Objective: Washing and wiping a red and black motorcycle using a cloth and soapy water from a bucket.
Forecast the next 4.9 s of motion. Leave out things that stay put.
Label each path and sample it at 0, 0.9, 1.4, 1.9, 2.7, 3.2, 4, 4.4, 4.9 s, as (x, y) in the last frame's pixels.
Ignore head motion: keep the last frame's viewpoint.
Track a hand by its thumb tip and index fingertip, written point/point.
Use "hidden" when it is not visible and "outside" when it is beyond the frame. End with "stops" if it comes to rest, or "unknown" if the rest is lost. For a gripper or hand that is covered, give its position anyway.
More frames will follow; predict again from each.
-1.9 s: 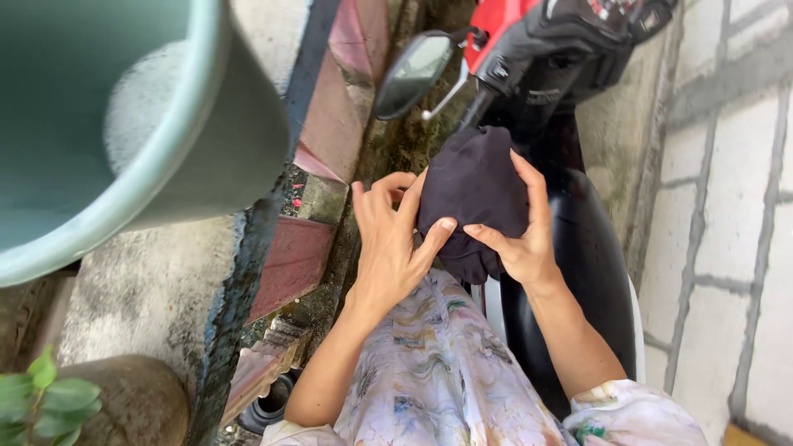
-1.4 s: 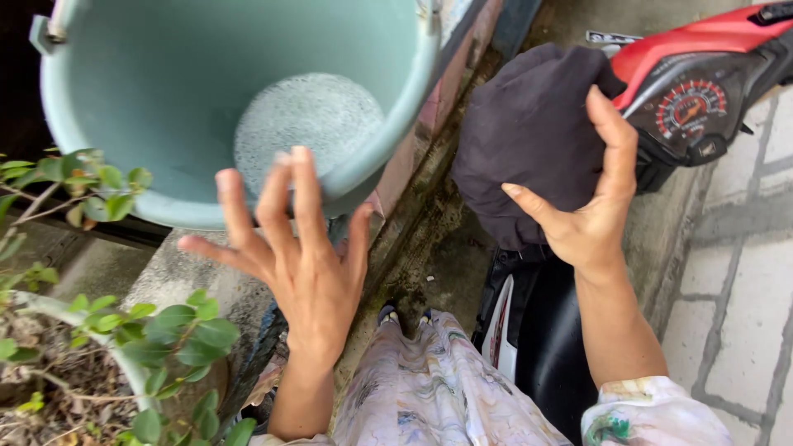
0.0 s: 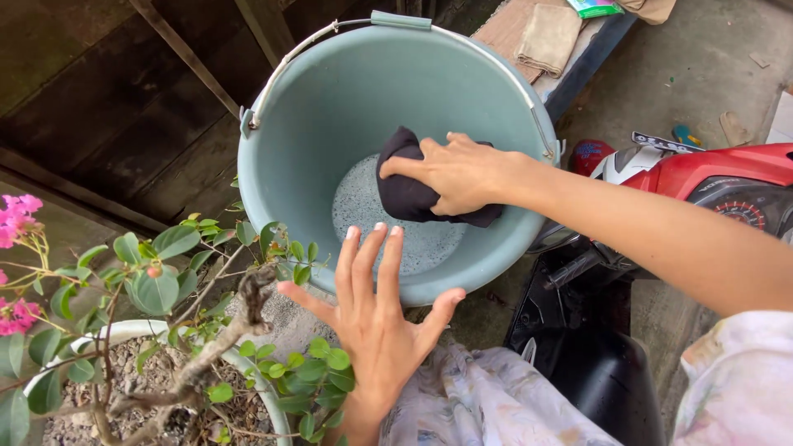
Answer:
dark cloth: (428, 183) (416, 205) (473, 165) (747, 186) (637, 253) (629, 245) (549, 216) (601, 208) (565, 223)
left hand: (457, 287)/(389, 233) (466, 290)/(386, 241) (473, 296)/(361, 249) (588, 335)/(546, 271) (553, 291)/(543, 244) (528, 277)/(526, 235) (523, 268)/(509, 225) (528, 269)/(515, 225) (530, 279)/(521, 235)
right hand: (437, 209)/(385, 174) (419, 240)/(377, 222) (470, 193)/(424, 131) outside (602, 255)/(661, 235) (590, 242)/(646, 241) (528, 261)/(539, 208) (569, 221)/(606, 185) (539, 239)/(555, 216)

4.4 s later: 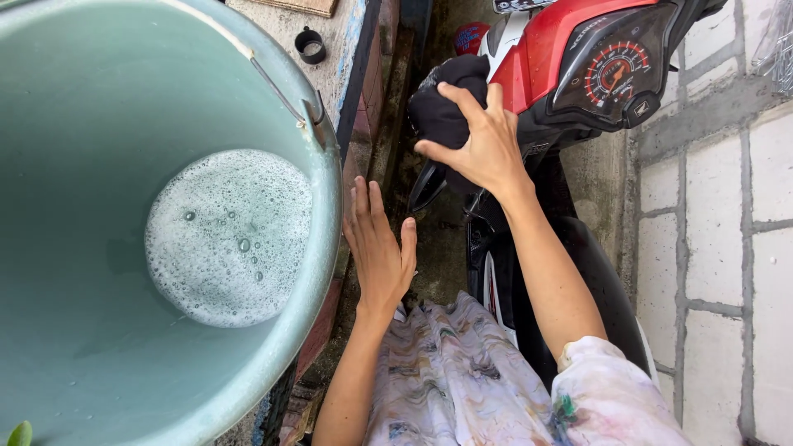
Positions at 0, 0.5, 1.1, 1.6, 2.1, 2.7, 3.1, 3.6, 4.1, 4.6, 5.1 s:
dark cloth: (449, 114) (424, 148) (400, 162) (517, 82) (658, 53) (611, 79) (664, 17) (656, 44) (540, 141) (552, 98) (570, 165)
left hand: (408, 219)/(370, 182) (418, 225)/(386, 185) (409, 203)/(367, 165) (457, 178)/(418, 141) (497, 166)/(472, 129) (527, 163)/(518, 115) (530, 146)/(519, 97) (536, 145)/(521, 93) (535, 148)/(513, 97) (503, 154)/(472, 101) (502, 162)/(476, 107)
right hand: (425, 145)/(440, 86) (407, 179)/(411, 145) (387, 196)/(381, 164) (485, 106)/(506, 65) (599, 75)/(654, 43) (562, 113)/(591, 84) (599, 50)/(641, 10) (602, 65)/(643, 33) (500, 167)/(518, 144) (516, 133)/(522, 101) (532, 190)/(545, 164)

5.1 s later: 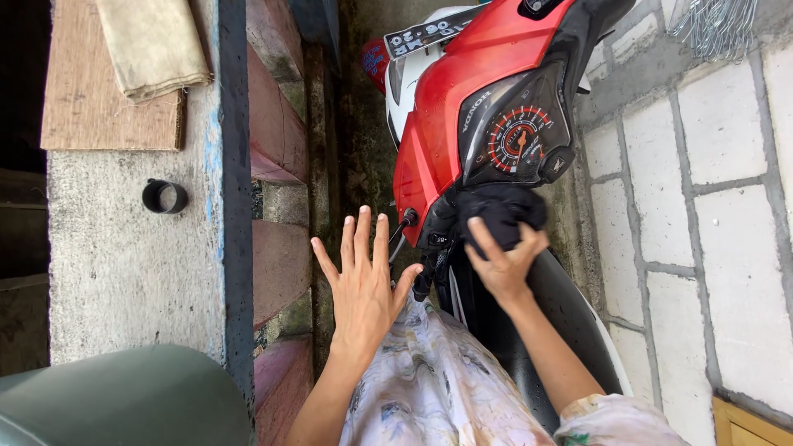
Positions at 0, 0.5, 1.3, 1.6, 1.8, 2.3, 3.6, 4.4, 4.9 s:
dark cloth: (501, 216) (474, 206) (536, 228) (511, 227) (479, 246) (450, 252) (460, 262) (496, 255) (465, 289)
left hand: (420, 264)/(378, 214) (426, 269)/(385, 215) (425, 284)/(394, 232) (421, 284)/(385, 237) (411, 276)/(381, 236) (410, 287)/(384, 242) (409, 293)/(380, 248) (406, 290)/(381, 249) (406, 290)/(386, 256)
right hand: (470, 242)/(474, 225) (450, 241)/(441, 218) (509, 223)/(527, 205) (481, 233)/(498, 212) (453, 262)/(462, 243) (431, 289)/(423, 264) (436, 284)/(436, 260) (472, 265)/(479, 240) (446, 303)/(448, 280)

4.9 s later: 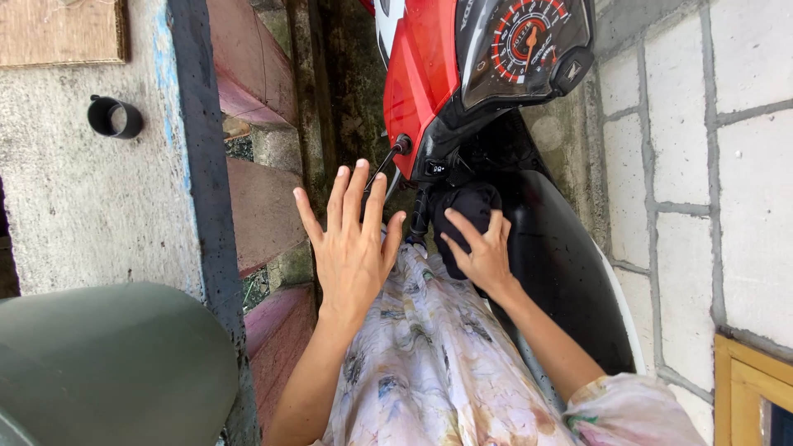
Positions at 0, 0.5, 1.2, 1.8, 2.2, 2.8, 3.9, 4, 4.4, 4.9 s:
dark cloth: (466, 223) (447, 225) (443, 231) (445, 242) (434, 218) (482, 180) (451, 93) (430, 72) (386, 20) outside
left hand: (401, 213)/(378, 175) (396, 234)/(380, 199) (389, 236)/(382, 202) (388, 243)/(379, 207) (393, 245)/(380, 209) (408, 227)/(396, 189) (403, 199)/(372, 154) (398, 196)/(369, 152) (390, 185)/(363, 141) (405, 182)/(358, 120)
right hand: (446, 239)/(448, 213) (427, 252)/(425, 227) (416, 248)/(416, 223) (414, 250)/(417, 224) (403, 243)/(402, 217) (447, 184)/(461, 158) (406, 136)/(405, 101) (393, 126)/(386, 95) (361, 89)/(354, 47) outside

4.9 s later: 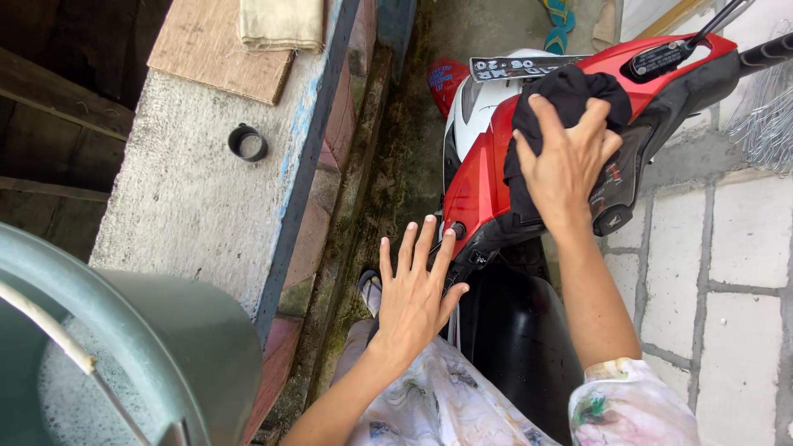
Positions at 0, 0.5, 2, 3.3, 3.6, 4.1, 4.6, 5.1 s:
dark cloth: (564, 130) (478, 170) (252, 359) outside outside outside outside outside
teal plastic bucket: (118, 353) (118, 353) (118, 353) (159, 295) (343, 283) (585, 368) (622, 393) (581, 396)
right hand: (517, 135)/(536, 102) (444, 194)/(441, 162) (251, 373)/(214, 340) outside outside outside outside outside

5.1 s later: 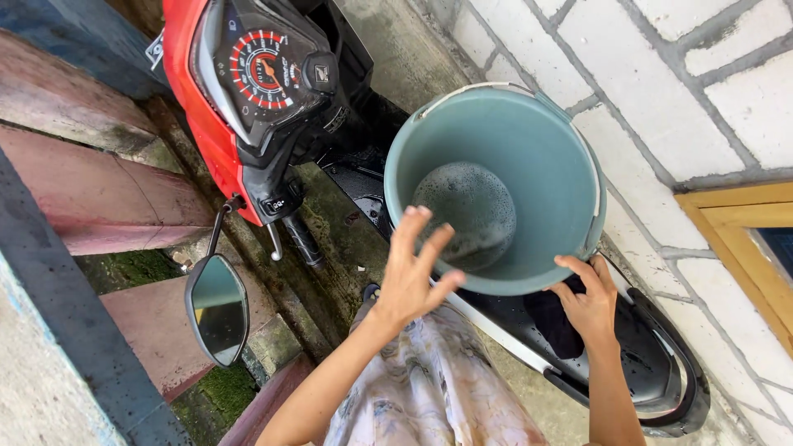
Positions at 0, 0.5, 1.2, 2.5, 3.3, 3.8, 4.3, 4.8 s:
dark cloth: (560, 316) (592, 336) (508, 218) (511, 189) (511, 180) (532, 200) (492, 155) (281, 39)
teal plastic bucket: (493, 190) (482, 223) (516, 218) (495, 223) stops
left hand: (465, 277)/(446, 228) (414, 188)/(389, 153) (445, 162)/(442, 137) (423, 229)/(417, 185) (414, 231)/(400, 184) (418, 231)/(406, 185) (390, 225)/(369, 176) (290, 220)/(249, 166)
right hand: (548, 282)/(561, 257) (560, 316)/(590, 259) (481, 215)/(504, 177) (507, 193)/(526, 148) (509, 183)/(527, 137) (527, 203)/(555, 159) (486, 167)/(516, 115) (265, 108)/(265, 27)

